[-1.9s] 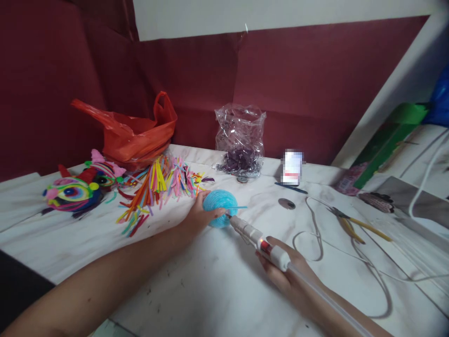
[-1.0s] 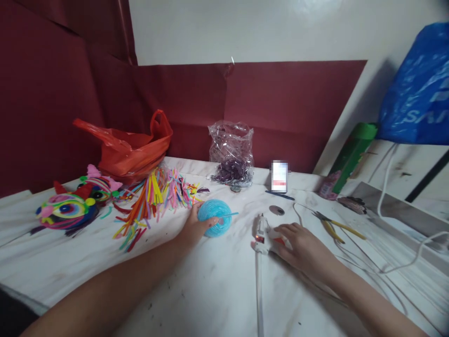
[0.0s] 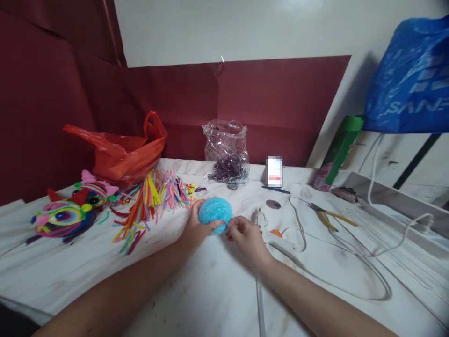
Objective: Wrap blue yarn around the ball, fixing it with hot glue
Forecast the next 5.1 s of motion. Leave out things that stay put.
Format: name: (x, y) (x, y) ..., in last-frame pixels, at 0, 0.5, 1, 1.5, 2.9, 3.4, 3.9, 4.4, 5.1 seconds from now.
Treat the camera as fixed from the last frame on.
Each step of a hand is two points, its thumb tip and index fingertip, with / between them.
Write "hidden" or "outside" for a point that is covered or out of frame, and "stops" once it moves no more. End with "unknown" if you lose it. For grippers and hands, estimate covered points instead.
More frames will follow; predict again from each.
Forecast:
left hand: (220, 220)/(205, 202) (221, 222)/(207, 204) (219, 217)/(208, 205) (219, 219)/(210, 207) (223, 229)/(209, 205) (224, 227)/(209, 205) (222, 230)/(210, 203) (222, 225)/(207, 204) (222, 225)/(208, 204)

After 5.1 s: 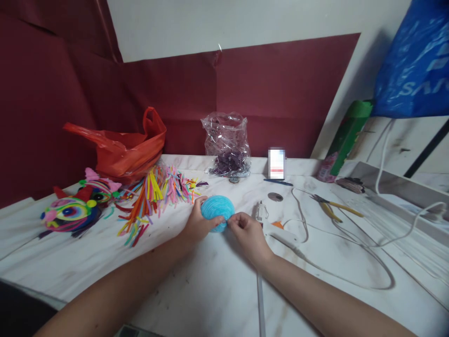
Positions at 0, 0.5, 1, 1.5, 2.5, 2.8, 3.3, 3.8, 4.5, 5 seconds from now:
left hand: (222, 218)/(208, 198) (221, 216)/(206, 198) (221, 215)/(207, 199) (222, 215)/(208, 200) (220, 212)/(209, 201) (221, 216)/(209, 200) (220, 217)/(208, 199) (222, 218)/(210, 199) (223, 223)/(211, 202) (224, 234)/(213, 204)
right hand: (229, 220)/(230, 227) (227, 222)/(228, 228) (225, 221)/(229, 227) (225, 220)/(232, 228) (226, 219)/(233, 226) (225, 220)/(233, 227) (225, 220)/(230, 227) (225, 222)/(231, 227) (227, 225)/(234, 235) (232, 229)/(242, 233)

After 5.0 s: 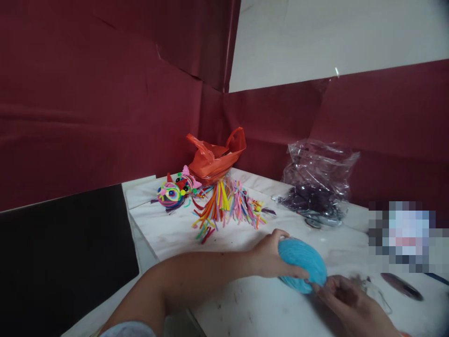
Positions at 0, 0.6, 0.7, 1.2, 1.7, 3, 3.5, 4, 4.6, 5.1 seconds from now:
blue yarn ball: (302, 265) (295, 258) (292, 254) (292, 250) (297, 253) (297, 257) (303, 261) (299, 251) stops
left hand: (309, 287)/(289, 239) (295, 268)/(284, 233) (290, 261)/(281, 230) (288, 253)/(280, 227) unknown
right hand: (314, 286)/(328, 301) (315, 288)/(325, 289) (313, 288)/(325, 286) (308, 283)/(325, 282) (309, 284)/(327, 282) (313, 288)/(328, 285) (318, 289)/(336, 291) (323, 273)/(326, 275) (330, 280)/(314, 256) (329, 284)/(311, 259)

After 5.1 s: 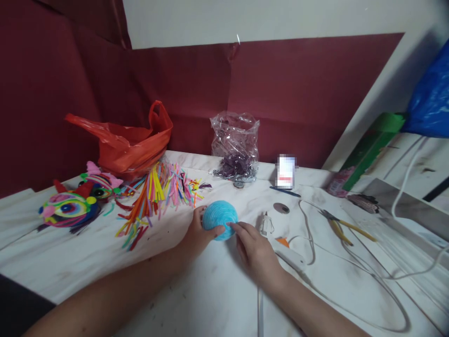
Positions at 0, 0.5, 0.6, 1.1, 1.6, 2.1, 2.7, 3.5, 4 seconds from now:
left hand: (223, 226)/(208, 209) (223, 228)/(206, 207) (223, 228)/(206, 207) (222, 226)/(207, 205) (226, 234)/(213, 208) (227, 235)/(214, 208) (227, 236)/(216, 207) (226, 234)/(215, 206) (225, 227)/(216, 205)
right hand: (240, 237)/(228, 224) (238, 239)/(226, 221) (239, 240)/(227, 220) (236, 238)/(226, 227) (236, 232)/(237, 237) (233, 231)/(239, 237) stops

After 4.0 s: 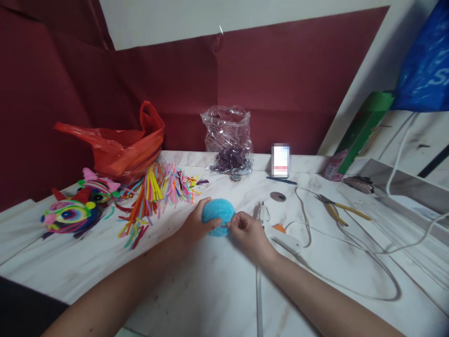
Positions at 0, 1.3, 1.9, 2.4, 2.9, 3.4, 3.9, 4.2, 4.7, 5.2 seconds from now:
blue yarn ball: (219, 217) (218, 218) (210, 209) (210, 208) (215, 209) (217, 215) stops
white hot glue gun: (266, 225) (266, 225) (263, 223) (281, 206) (282, 209) stops
left hand: (220, 219)/(212, 199) (221, 225)/(212, 201) (211, 207)/(203, 197) (211, 206)/(203, 196) (215, 208)/(205, 196) (217, 217)/(209, 204) (219, 222)/(207, 204) (218, 221)/(207, 204) stops
right hand: (228, 224)/(234, 229) (231, 217)/(238, 223) (280, 239)/(276, 229) (302, 214)/(295, 208) (244, 199)/(246, 209) (236, 223)/(228, 221) (233, 231)/(222, 222) stops

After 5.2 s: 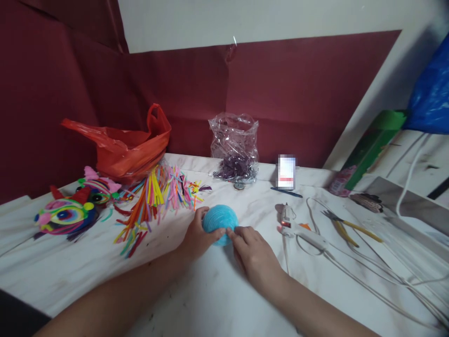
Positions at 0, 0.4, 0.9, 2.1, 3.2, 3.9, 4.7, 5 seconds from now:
blue yarn ball: (220, 225) (219, 222) (219, 221) (224, 226) (225, 230) (226, 231) (234, 230) (240, 224)
left hand: (222, 229)/(210, 211) (220, 225)/(209, 209) (222, 234)/(209, 205) (223, 232)/(214, 209) (226, 238)/(215, 214) (224, 233)/(216, 212) (204, 211)/(205, 217) (205, 216)/(202, 226)
right hand: (237, 245)/(224, 231) (242, 238)/(230, 228) (240, 232)/(240, 237) (245, 222)/(241, 222) (232, 245)/(237, 221) (235, 237)/(240, 222) (235, 242)/(241, 210) (240, 229)/(250, 209)

